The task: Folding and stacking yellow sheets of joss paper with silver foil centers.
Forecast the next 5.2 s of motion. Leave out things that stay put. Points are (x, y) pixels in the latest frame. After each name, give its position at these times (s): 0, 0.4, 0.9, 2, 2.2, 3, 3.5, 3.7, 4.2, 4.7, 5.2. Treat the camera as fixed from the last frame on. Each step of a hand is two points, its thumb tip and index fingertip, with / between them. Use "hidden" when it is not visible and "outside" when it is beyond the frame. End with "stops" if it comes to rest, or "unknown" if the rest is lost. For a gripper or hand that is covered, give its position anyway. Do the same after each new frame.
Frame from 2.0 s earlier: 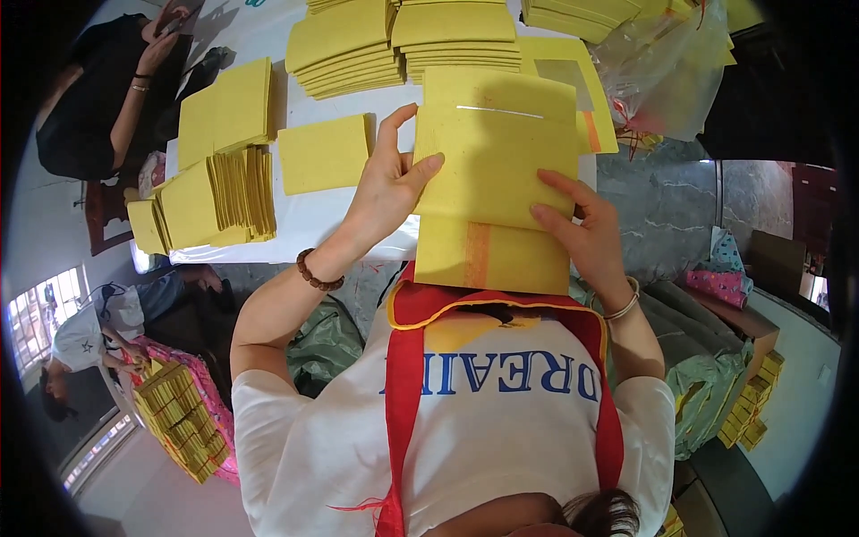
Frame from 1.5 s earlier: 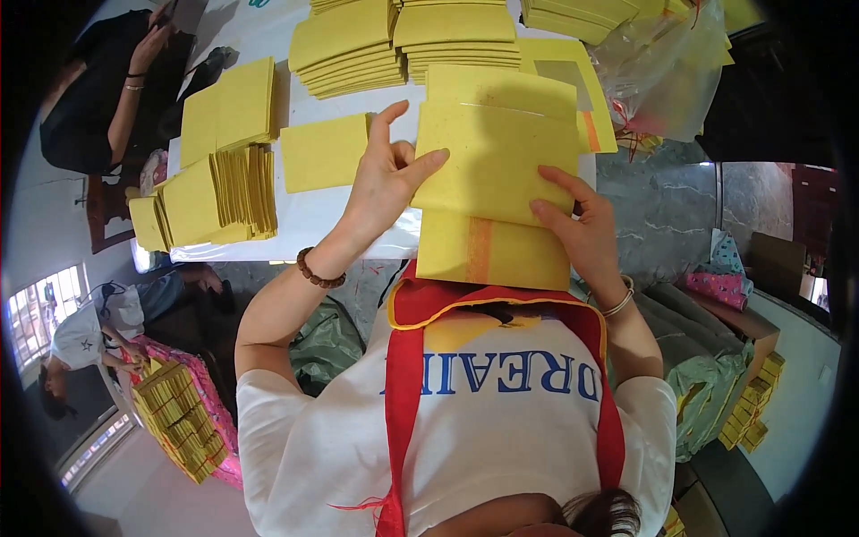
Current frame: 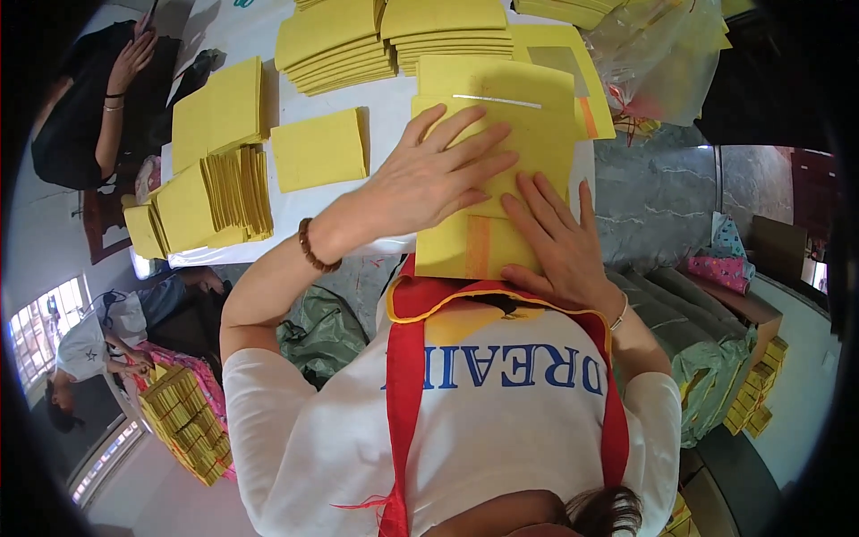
bunch of yellow joss paper sheets: (494, 158) (496, 162) (489, 160) (472, 195) (458, 191) (318, 148) (319, 152) (314, 156) (324, 142) stops
left hand: (478, 201)/(509, 151) (478, 200)/(503, 161) (474, 207)/(495, 172) (416, 180)/(420, 158) (407, 181)/(411, 157) (298, 150)/(292, 138) (303, 145)/(282, 127) (352, 142)/(336, 115) (369, 168)/(356, 129) (356, 171)/(354, 133) (418, 213)/(423, 164)
right hand: (501, 271)/(509, 199) (507, 266)/(505, 206) (614, 190)/(595, 153) (529, 204)/(516, 164) (521, 209)/(506, 171) (543, 145)/(523, 122) (545, 147)/(526, 125) unknown

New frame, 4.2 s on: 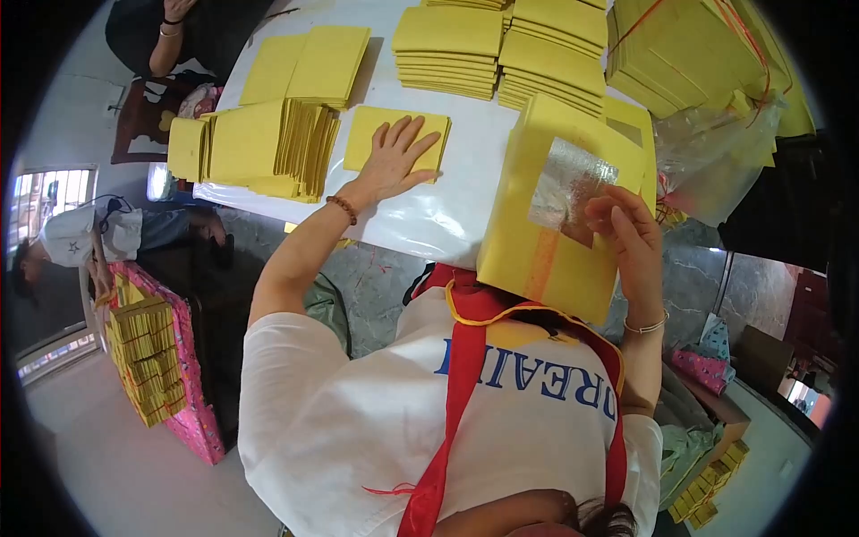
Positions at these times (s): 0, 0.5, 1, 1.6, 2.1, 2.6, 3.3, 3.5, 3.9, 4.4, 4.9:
bunch of yellow joss paper sheets: (564, 200) (564, 200) (564, 200) (570, 216) (571, 216) (568, 208) (569, 207) (572, 207) (570, 208) (550, 262) (563, 238)
left hand: (434, 173)/(435, 133) (419, 172)/(432, 137) (490, 228)/(511, 187) (508, 272)/(521, 266) (520, 247)/(520, 239) (521, 232)/(518, 229) (518, 236)/(515, 239) (500, 223)/(529, 217) (505, 207)/(546, 201) (499, 286)/(535, 274) (515, 259)/(525, 244)
right hand: (616, 213)/(605, 189) (634, 219)/(632, 192) (604, 254)/(599, 231) (621, 259)/(584, 253) (634, 284)/(586, 253) (582, 268)/(582, 243) (586, 268)/(582, 249) (590, 264)/(586, 247) (597, 269)/(599, 242) (575, 315)/(573, 296) (583, 297)/(586, 277)

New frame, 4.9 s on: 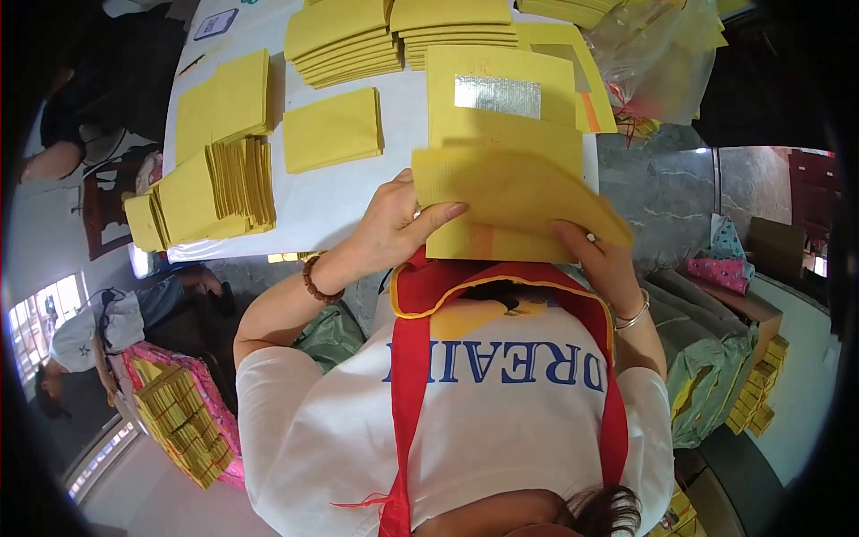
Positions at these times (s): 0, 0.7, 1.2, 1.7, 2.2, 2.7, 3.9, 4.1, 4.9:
bunch of yellow joss paper sheets: (507, 181) (511, 171) (511, 167) (510, 168) (506, 173) (509, 174) (324, 128) (328, 130) (335, 122)
left hand: (461, 220)/(469, 201) (453, 186)/(426, 127) (451, 180)/(426, 117) (450, 182)/(434, 131) (526, 221)/(539, 159) (515, 234)/(533, 173) (323, 146)/(334, 117) (331, 151)/(341, 122) (351, 154)/(346, 120)
right hand: (555, 237)/(553, 215) (551, 209)/(552, 174) (547, 199)/(550, 169) (547, 194)/(551, 162) (545, 198)/(548, 165) (525, 265)/(530, 218) (570, 227)/(565, 189) (565, 227)/(558, 196) (562, 233)/(554, 202)

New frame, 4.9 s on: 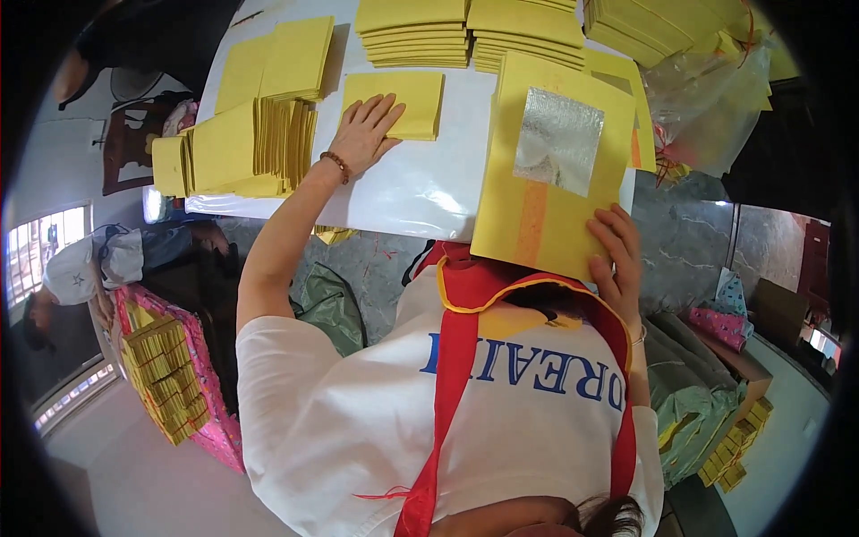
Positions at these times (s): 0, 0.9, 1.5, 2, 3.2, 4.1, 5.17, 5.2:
bunch of yellow joss paper sheets: (553, 158) (556, 161) (558, 158) (559, 159) (556, 184) (571, 148) stops
left hand: (397, 139)/(400, 104) (501, 240)/(509, 226) (489, 253)/(529, 171) (500, 192)/(538, 175) (502, 214)/(519, 195) (516, 140)/(516, 125) (569, 187)/(600, 137) (567, 190)/(596, 139)
right hand: (596, 256)/(594, 225) (585, 276)/(593, 226) (605, 229)/(603, 211) (603, 232)/(608, 207) (592, 230)/(591, 213) (595, 193)/(601, 169) (594, 187)/(600, 161) (594, 187)/(600, 161)

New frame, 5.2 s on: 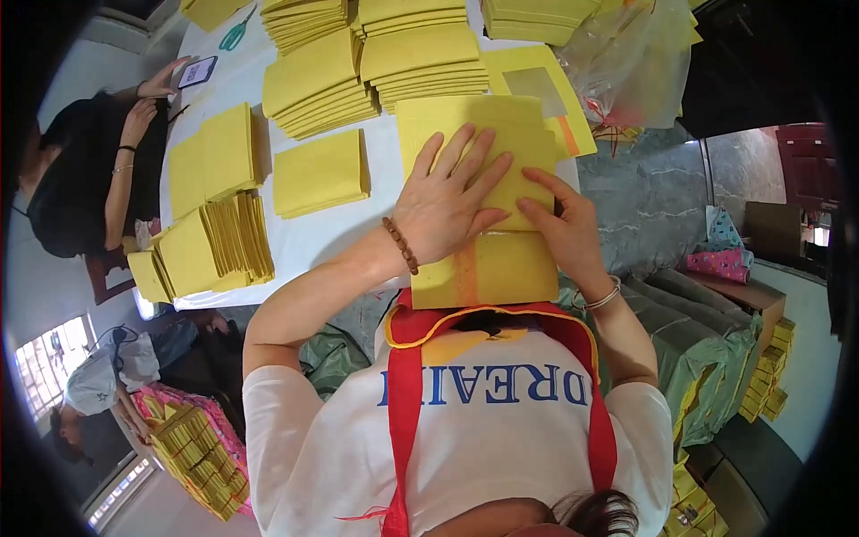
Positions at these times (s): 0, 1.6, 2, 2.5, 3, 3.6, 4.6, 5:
bunch of yellow joss paper sheets: (483, 176) (460, 176) (300, 181) (309, 174) stops
left hand: (495, 215)/(508, 157) (480, 205)/(497, 171) (309, 193)/(316, 166) (316, 187)/(326, 163) (341, 203)/(334, 173) (377, 214)/(378, 192) (436, 254)/(437, 245) (435, 249)/(435, 242)
right hand: (522, 203)/(524, 172) (556, 206)/(540, 189) (550, 219)/(545, 195) (537, 221)/(528, 208) (542, 218)/(531, 208) (533, 236)/(516, 211) (571, 241)/(520, 207) (530, 257)/(518, 208)

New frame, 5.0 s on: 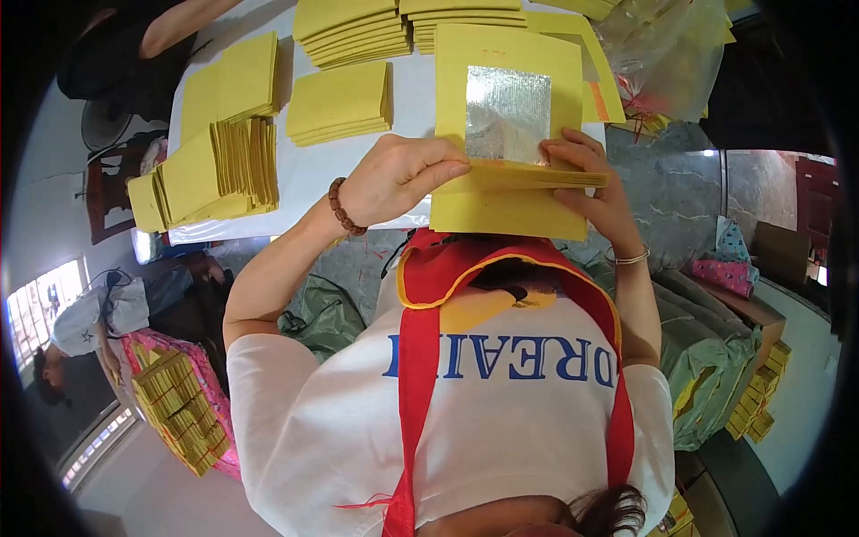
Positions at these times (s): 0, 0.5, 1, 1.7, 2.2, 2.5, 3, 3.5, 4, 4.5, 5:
bunch of yellow joss paper sheets: (509, 130) (507, 131) (507, 131) (507, 129) (511, 127) (513, 162) (507, 166) (511, 118) stops
left hand: (461, 170)/(461, 167) (458, 175)/(460, 170) (466, 217)/(479, 199) (467, 189)/(475, 180) (454, 176)/(477, 139) (449, 202)/(482, 175) (463, 197)/(485, 175) (471, 132)/(467, 106) (451, 124)/(425, 70) (450, 120)/(426, 75) (523, 163)/(542, 110)

